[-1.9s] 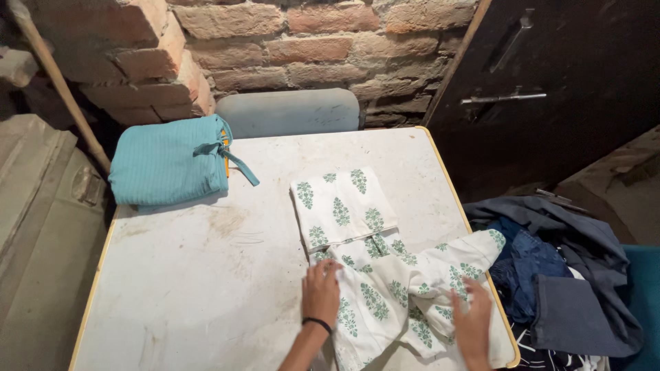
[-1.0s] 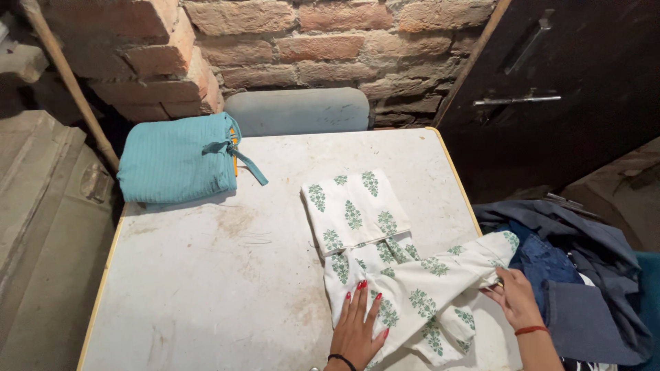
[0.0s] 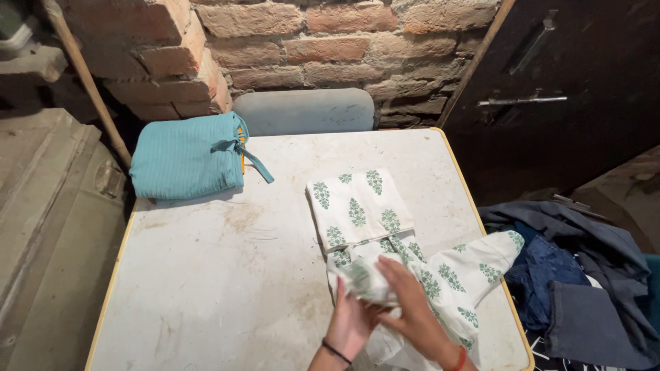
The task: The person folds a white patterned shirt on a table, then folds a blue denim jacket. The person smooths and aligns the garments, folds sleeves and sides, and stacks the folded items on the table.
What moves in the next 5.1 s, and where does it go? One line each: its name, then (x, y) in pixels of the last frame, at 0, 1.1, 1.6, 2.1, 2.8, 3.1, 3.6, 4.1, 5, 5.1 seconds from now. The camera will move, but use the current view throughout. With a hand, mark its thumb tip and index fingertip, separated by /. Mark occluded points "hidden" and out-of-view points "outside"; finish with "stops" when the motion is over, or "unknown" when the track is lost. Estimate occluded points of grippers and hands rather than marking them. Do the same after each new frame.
white shirt with green floral print: (384, 263) (385, 270) (385, 267) (385, 265) (382, 257) (380, 243) (386, 234) (379, 222) (369, 232) (369, 231)
left hand: (337, 277)/(375, 275) (406, 339)/(389, 302) (412, 369)/(412, 347) (383, 325)/(383, 307) (381, 307)/(377, 279) (376, 285)/(374, 258) (381, 270)/(375, 242) (352, 212)/(368, 209) (334, 238)/(332, 242) (358, 247)/(354, 251)
right hand: (383, 311)/(385, 268) (409, 240)/(403, 240) (363, 326)/(353, 318) (384, 312)/(378, 295) (473, 270)/(502, 267) (462, 252)/(490, 246) (477, 219)/(490, 202) (401, 271)/(390, 252) (410, 309)/(420, 269) (409, 314)/(414, 274)

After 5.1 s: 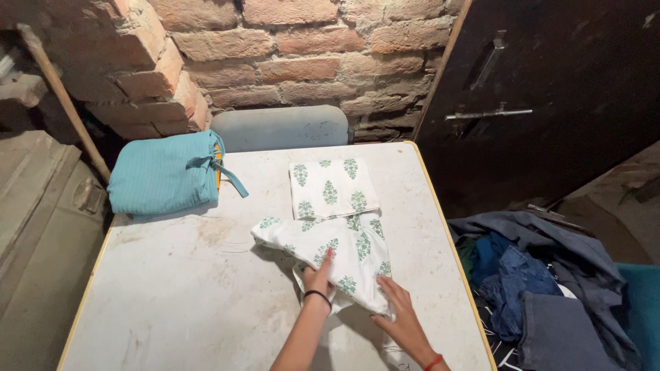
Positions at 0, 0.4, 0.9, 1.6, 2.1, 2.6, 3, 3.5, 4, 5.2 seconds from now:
left hand: (329, 255)/(327, 259) (318, 270)/(303, 273) (358, 273)/(363, 257) (364, 270)/(368, 245) (349, 270)/(348, 244) (280, 243)/(255, 241) (270, 237)/(265, 237) (341, 288)/(360, 276) (343, 297)/(353, 288) (331, 262)/(322, 238)
right hand: (373, 320)/(378, 280) (384, 322)/(373, 302) (378, 325)/(371, 311) (377, 277)/(375, 262) (350, 265)/(362, 241) (337, 280)/(351, 249) (333, 285)/(341, 255) (366, 275)/(364, 270) (375, 281)/(382, 249) (374, 292)/(372, 267)

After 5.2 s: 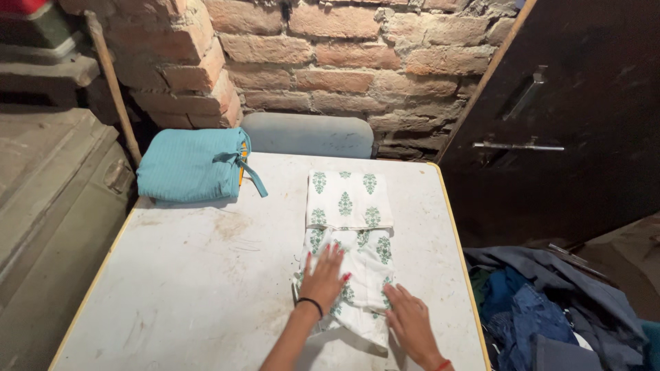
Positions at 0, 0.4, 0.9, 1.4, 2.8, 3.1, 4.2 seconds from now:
left hand: (346, 275)/(340, 250) (291, 297)/(307, 272) (307, 296)/(342, 273) (335, 297)/(337, 290) (297, 234)/(294, 232) (307, 230)/(306, 224) (317, 227)/(311, 231)
right hand: (386, 313)/(387, 286) (404, 332)/(388, 289) (396, 312)/(375, 284) (421, 291)/(397, 278) (383, 228)/(392, 217) (381, 219)/(382, 218) (389, 221)/(389, 231)

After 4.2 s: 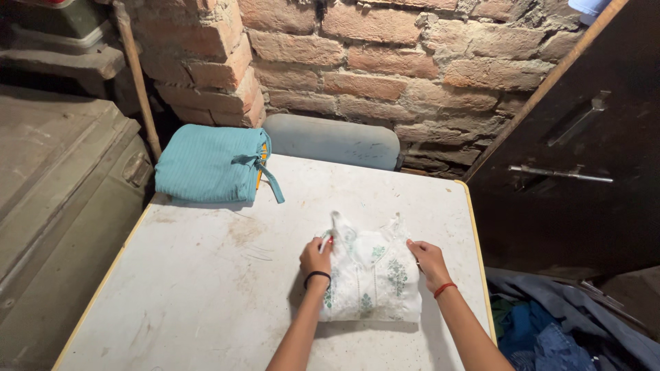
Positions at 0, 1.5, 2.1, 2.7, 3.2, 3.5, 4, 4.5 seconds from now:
left hand: (330, 241)/(324, 245) (326, 243)/(320, 228) (362, 269)/(343, 237) (360, 265)/(341, 233) (351, 255)/(341, 229) (351, 255)/(341, 230) (394, 225)/(374, 213) (382, 225)/(380, 223)
right hand: (407, 242)/(407, 253) (395, 249)/(401, 228) (369, 264)/(381, 240) (376, 258)/(388, 235) (364, 252)/(376, 229) (363, 255)/(373, 232) (395, 254)/(395, 243) (406, 225)/(395, 224)

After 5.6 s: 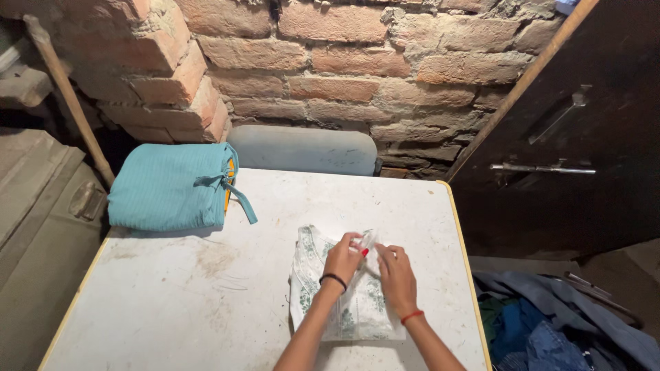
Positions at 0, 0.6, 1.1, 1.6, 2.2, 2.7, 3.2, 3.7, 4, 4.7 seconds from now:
white shirt with green floral print: (346, 289) (348, 291) (349, 292) (344, 288) (344, 288) (346, 291) (347, 285) (339, 288) (307, 278) (281, 285)
left hand: (362, 252)/(361, 239) (362, 288)/(348, 260) (362, 283)/(338, 254) (334, 284)/(316, 256) (345, 322)/(343, 292) (294, 303)/(278, 288) (306, 277)/(303, 286) (301, 286)/(302, 275) (267, 280)/(267, 272) (248, 286)/(242, 276)
right hand: (381, 259)/(378, 245) (370, 259)/(379, 240) (379, 237)/(378, 231) (363, 261)/(371, 238) (358, 312)/(362, 285) (404, 311)/(417, 292) (386, 281)/(400, 277) (378, 287)/(373, 282) (346, 273)/(346, 267) (315, 270)/(324, 269)

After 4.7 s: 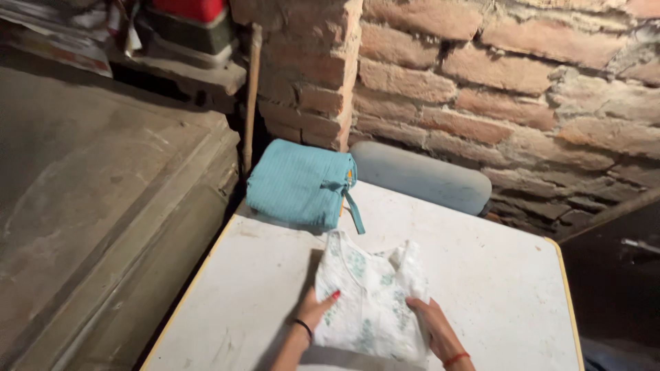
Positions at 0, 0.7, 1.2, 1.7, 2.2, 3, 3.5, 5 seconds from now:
white shirt with green floral print: (369, 303) (375, 318) (376, 318) (378, 314) (378, 313) (381, 310) stops
left hand: (338, 294)/(331, 282) (373, 304)/(377, 300) (373, 307)/(371, 305) (365, 294)/(366, 285) (373, 284)/(374, 275) (378, 293)/(374, 287) (375, 303)/(369, 287) (328, 352)/(327, 345)
right hand: (408, 299)/(411, 300) (383, 308)/(385, 307) (391, 303)/(388, 299) (387, 296)/(386, 296) (383, 305)/(384, 304) (389, 298)/(382, 294) (388, 292)/(382, 295) (408, 262)/(401, 267)

